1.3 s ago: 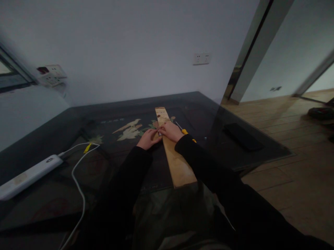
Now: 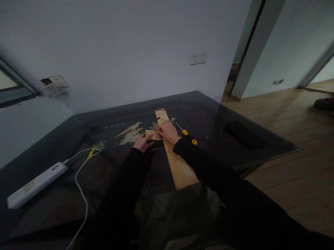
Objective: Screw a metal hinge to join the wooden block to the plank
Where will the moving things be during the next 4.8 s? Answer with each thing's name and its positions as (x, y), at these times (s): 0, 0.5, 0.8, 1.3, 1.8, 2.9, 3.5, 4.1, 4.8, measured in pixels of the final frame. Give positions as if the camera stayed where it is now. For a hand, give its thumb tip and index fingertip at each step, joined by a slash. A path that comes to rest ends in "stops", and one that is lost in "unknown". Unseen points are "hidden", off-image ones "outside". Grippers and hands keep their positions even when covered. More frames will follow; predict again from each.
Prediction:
left hand: (154, 135)/(152, 132) (153, 137)/(154, 132) (154, 137)/(153, 132) (153, 137)/(149, 130) (153, 138)/(149, 130) (158, 138)/(157, 135) (161, 142)/(158, 132) (160, 140)/(158, 131) (160, 139)/(161, 135)
right hand: (159, 131)/(160, 132) (159, 132)/(159, 131) (159, 131)/(159, 132) (158, 131)/(158, 131) (159, 131)/(159, 130) (159, 130)/(159, 130) (160, 128)/(159, 128) (162, 126)/(161, 124) (174, 144)/(177, 139)

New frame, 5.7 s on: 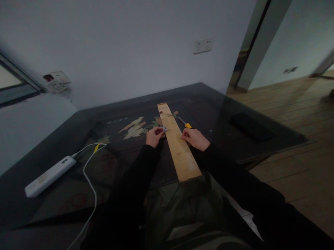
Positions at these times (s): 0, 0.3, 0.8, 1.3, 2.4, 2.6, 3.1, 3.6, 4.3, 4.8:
right hand: (182, 138)/(184, 139) (175, 120)/(177, 119) (165, 126)/(164, 126) (172, 122)/(171, 121) (169, 121)/(169, 118) (168, 123)/(167, 119) (161, 129)/(165, 128) (164, 124)/(165, 125) (166, 119)/(166, 122) (164, 127)/(164, 126)

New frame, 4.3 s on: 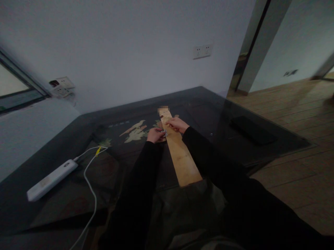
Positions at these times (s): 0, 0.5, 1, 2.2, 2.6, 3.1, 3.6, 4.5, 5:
small metal hinge: (164, 133) (163, 131) (164, 132) (164, 133) hidden hidden hidden (154, 130) hidden
left hand: (166, 132)/(162, 131) (166, 133)/(162, 130) (167, 134)/(163, 130) (165, 133)/(163, 131) (164, 132)/(164, 131) (166, 132)/(163, 131) (164, 130)/(163, 129) (153, 129)/(152, 128) unknown
right hand: (166, 123)/(167, 126) (165, 130)/(165, 130) (164, 130)/(166, 129) (166, 134)/(166, 133) (163, 135)/(163, 132) (163, 132)/(163, 131) (164, 132)/(163, 129) (165, 126)/(167, 128) (162, 129)/(159, 131)

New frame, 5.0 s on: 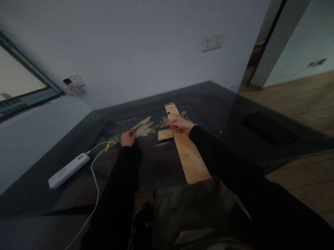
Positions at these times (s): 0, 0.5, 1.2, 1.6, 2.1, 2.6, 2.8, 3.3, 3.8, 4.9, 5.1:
long wooden plank: (184, 142) (184, 142) (184, 142) (184, 142) (184, 142) (184, 142) (184, 142) (184, 142) (184, 142) (180, 138) (179, 137)
small wooden block: (165, 135) (165, 135) (165, 135) (165, 135) (165, 135) (165, 135) (165, 135) (164, 134) (128, 134) (125, 138) (124, 139)
right hand: (169, 125)/(166, 127) (138, 155)/(137, 156) (140, 155)/(137, 153) (145, 150)/(140, 143) (154, 153)/(151, 155) (152, 156)/(150, 151) (176, 136)/(175, 136) (196, 124)/(193, 124) (186, 141)/(184, 137) (180, 171)/(176, 158) (178, 171)/(174, 158)

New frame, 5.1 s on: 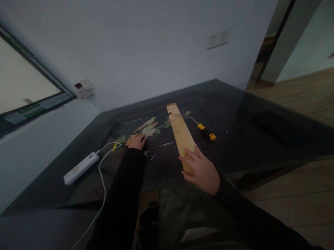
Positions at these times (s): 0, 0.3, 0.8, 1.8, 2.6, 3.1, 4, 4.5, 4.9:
long wooden plank: (183, 138) (181, 138) (178, 139) (161, 138) (156, 136) stops
small metal hinge: hidden (148, 139) (140, 150) hidden hidden (137, 152) stops
yellow and black screwdriver: (202, 128) (202, 128) (202, 128) (202, 128) (202, 128) (197, 125) (165, 130) (136, 123) (142, 131)
left hand: (145, 139)/(147, 136) (146, 142)/(148, 139) (138, 156)/(140, 151) (152, 151)/(153, 149) (150, 150)/(151, 147) (135, 141)/(136, 138) (159, 135)/(163, 134) (141, 123)/(142, 127) (145, 132)/(140, 134)
right hand: (183, 172)/(179, 159) (182, 172)/(177, 159) (179, 171)/(174, 160) (160, 168)/(158, 160) (154, 164)/(153, 156) (188, 133)/(187, 124) (168, 135)/(164, 122) (177, 128)/(175, 119) (191, 131)/(188, 129)

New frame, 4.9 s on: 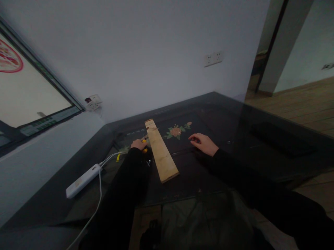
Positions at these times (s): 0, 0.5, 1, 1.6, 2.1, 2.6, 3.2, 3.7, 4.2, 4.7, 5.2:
left hand: (147, 143)/(142, 145) (145, 142)/(141, 142) (147, 142)/(143, 141) (145, 139)/(141, 139) (204, 185)/(198, 186) (186, 178)/(183, 181) (205, 180)/(198, 180) (205, 181)/(199, 181) (206, 183)/(200, 183) (205, 179)/(199, 180) (205, 179)/(199, 180)
right hand: (192, 142)/(189, 140) (192, 144)/(189, 143) (192, 145)/(189, 145) (192, 145)/(189, 145) (189, 151)/(194, 155) (187, 154)/(193, 158) (187, 154)/(193, 159) (189, 155)/(195, 160) (189, 164)/(195, 167) stops

